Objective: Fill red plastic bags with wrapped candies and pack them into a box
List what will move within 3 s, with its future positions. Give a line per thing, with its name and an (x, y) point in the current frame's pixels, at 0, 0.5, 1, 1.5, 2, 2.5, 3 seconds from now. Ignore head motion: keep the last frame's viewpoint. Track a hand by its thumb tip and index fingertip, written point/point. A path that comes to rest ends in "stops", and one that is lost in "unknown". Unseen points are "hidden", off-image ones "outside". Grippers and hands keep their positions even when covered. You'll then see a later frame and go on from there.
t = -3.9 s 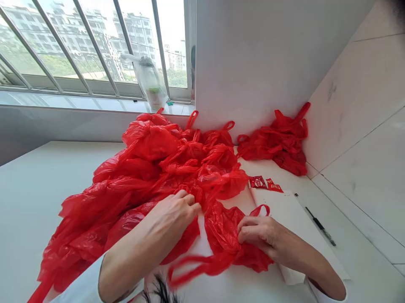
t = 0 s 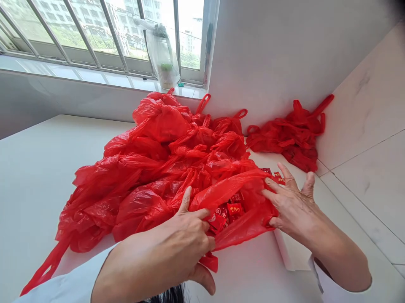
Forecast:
red plastic bag of candies: (235, 212) (233, 217) (229, 223) (228, 220) (234, 215) (236, 218) (226, 210)

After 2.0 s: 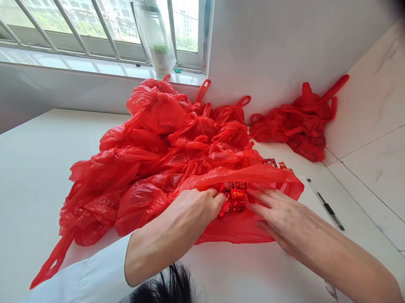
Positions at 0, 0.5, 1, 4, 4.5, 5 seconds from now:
red plastic bag of candies: (237, 208) (239, 210) (229, 202) (238, 213) (244, 213) (245, 211)
bunch of red wrapped candies: (233, 198) (233, 200) (224, 201) (241, 211) (240, 210) (239, 209)
left hand: (197, 208)/(216, 211) (203, 204)/(221, 200) (212, 196)/(210, 201) (220, 224)/(239, 226) (209, 215)/(229, 221) (191, 203)/(225, 206)
right hand: (262, 220)/(243, 211) (278, 240)/(264, 253) (246, 207)/(230, 196) (263, 195)/(257, 201) (274, 194)/(270, 198) (285, 203)/(275, 200)

